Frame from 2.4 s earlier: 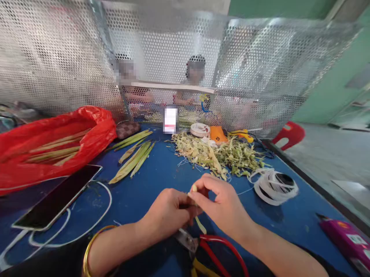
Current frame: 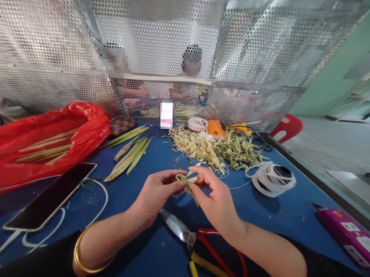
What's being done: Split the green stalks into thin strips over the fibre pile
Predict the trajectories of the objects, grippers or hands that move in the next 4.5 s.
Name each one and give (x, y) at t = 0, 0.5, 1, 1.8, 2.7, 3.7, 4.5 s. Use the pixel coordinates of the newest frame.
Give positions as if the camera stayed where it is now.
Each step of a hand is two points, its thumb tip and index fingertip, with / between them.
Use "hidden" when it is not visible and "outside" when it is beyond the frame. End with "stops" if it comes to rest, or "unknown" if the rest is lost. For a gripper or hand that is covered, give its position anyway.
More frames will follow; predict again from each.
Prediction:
left hand: (189, 181)/(188, 174) (188, 179)/(188, 172) (192, 181)/(191, 173) (185, 185)/(189, 183) (191, 185)/(194, 179) (189, 181)/(184, 178) (187, 190)/(187, 185)
right hand: (192, 184)/(190, 171) (193, 182)/(189, 182) (194, 182)/(192, 188) (197, 193)/(189, 191) (194, 181)/(197, 186) (194, 180)/(192, 184) (191, 184)/(190, 178)

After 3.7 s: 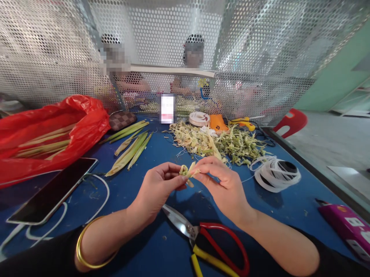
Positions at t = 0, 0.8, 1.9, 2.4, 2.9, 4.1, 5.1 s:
knotted pale green leaf strip: (187, 173) (189, 180) (188, 180) (192, 177) (198, 200) (192, 192) (193, 194)
left hand: (191, 176)/(185, 173) (188, 185)/(188, 180) (180, 190)/(192, 176) (184, 192)/(197, 181) (189, 201)/(200, 194) (186, 197)/(193, 196) (195, 199)/(193, 190)
right hand: (196, 175)/(194, 179) (192, 179)/(191, 173) (190, 179)/(191, 184) (195, 182)/(198, 189) (197, 174)/(199, 183) (193, 194)/(193, 191) (195, 176)/(196, 181)

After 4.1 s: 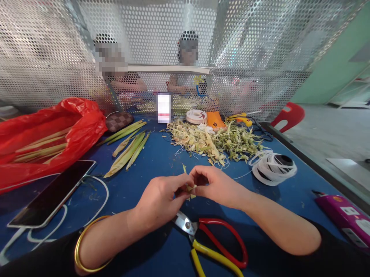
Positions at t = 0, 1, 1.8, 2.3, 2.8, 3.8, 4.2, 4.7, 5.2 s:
knotted pale green leaf strip: (190, 189) (191, 191) (193, 200) (187, 183) (178, 177) (192, 156) (189, 153) (191, 160) (190, 162)
left hand: (184, 195)/(191, 194) (193, 196)/(191, 188) (204, 204)/(194, 215) (197, 185)/(192, 189) (187, 176)/(183, 182) (200, 161)/(200, 167) (194, 156)/(194, 153) (198, 165)/(195, 166) (194, 166)/(191, 165)
right hand: (191, 192)/(191, 188) (193, 174)/(193, 178) (192, 177)/(193, 182) (189, 169)/(191, 174) (188, 162)/(189, 164) (186, 172)/(181, 190) (189, 170)/(186, 184) (196, 165)/(191, 180) (202, 167)/(199, 182)

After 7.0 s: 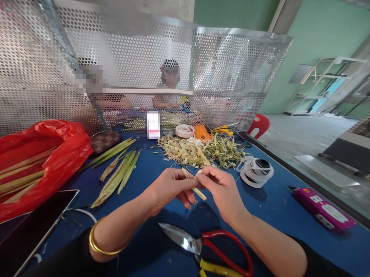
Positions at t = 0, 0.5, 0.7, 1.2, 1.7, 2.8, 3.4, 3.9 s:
knotted pale green leaf strip: (195, 184) (194, 183) (194, 179) (195, 186) (195, 187) (202, 192) (198, 190) (202, 196)
left hand: (201, 182)/(200, 188) (202, 181)/(201, 187) (196, 170)/(200, 179) (205, 185)/(203, 187) (204, 187)/(203, 189) (206, 187)/(199, 202) (206, 185)/(202, 195) (205, 196)/(201, 204)
right hand: (197, 175)/(199, 183) (202, 171)/(202, 179) (203, 169)/(203, 175) (199, 173)/(201, 182) (200, 171)/(197, 169) (201, 170)/(196, 176) (198, 173)/(202, 183) (194, 179)/(191, 176)

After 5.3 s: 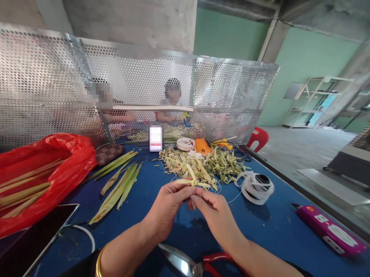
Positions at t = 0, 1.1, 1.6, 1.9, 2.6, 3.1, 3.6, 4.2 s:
knotted pale green leaf strip: (194, 183) (189, 184) (190, 187) (196, 199) (199, 209) (201, 211) (201, 214) (200, 197)
left hand: (199, 188)/(200, 190) (193, 183)/(194, 189) (196, 187)/(195, 188) (201, 198)/(200, 203) (206, 207)/(204, 218) (206, 204)/(207, 211) (205, 210)/(207, 213) (204, 193)/(203, 198)
right hand: (192, 195)/(192, 210) (197, 192)/(199, 203) (198, 197)/(200, 210) (200, 186)/(200, 192) (199, 191)/(203, 202) (199, 191)/(202, 200) (198, 193)/(202, 203) (202, 185)/(206, 195)

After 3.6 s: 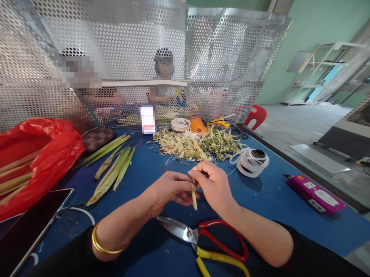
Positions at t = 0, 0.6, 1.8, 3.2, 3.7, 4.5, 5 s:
knotted pale green leaf strip: (194, 190) (193, 174) (179, 157) (186, 164) (191, 173) stops
left hand: (198, 186)/(201, 188) (197, 171)/(197, 175) (180, 162)/(178, 164) (184, 158)/(193, 165) (198, 178)/(198, 180) (193, 172)/(195, 175) (194, 172)/(196, 175)
right hand: (191, 171)/(195, 180) (195, 163)/(199, 172) (197, 162)/(194, 157) (198, 162)/(193, 162) (194, 166)/(198, 176) (193, 164)/(194, 170) (196, 163)/(194, 171)

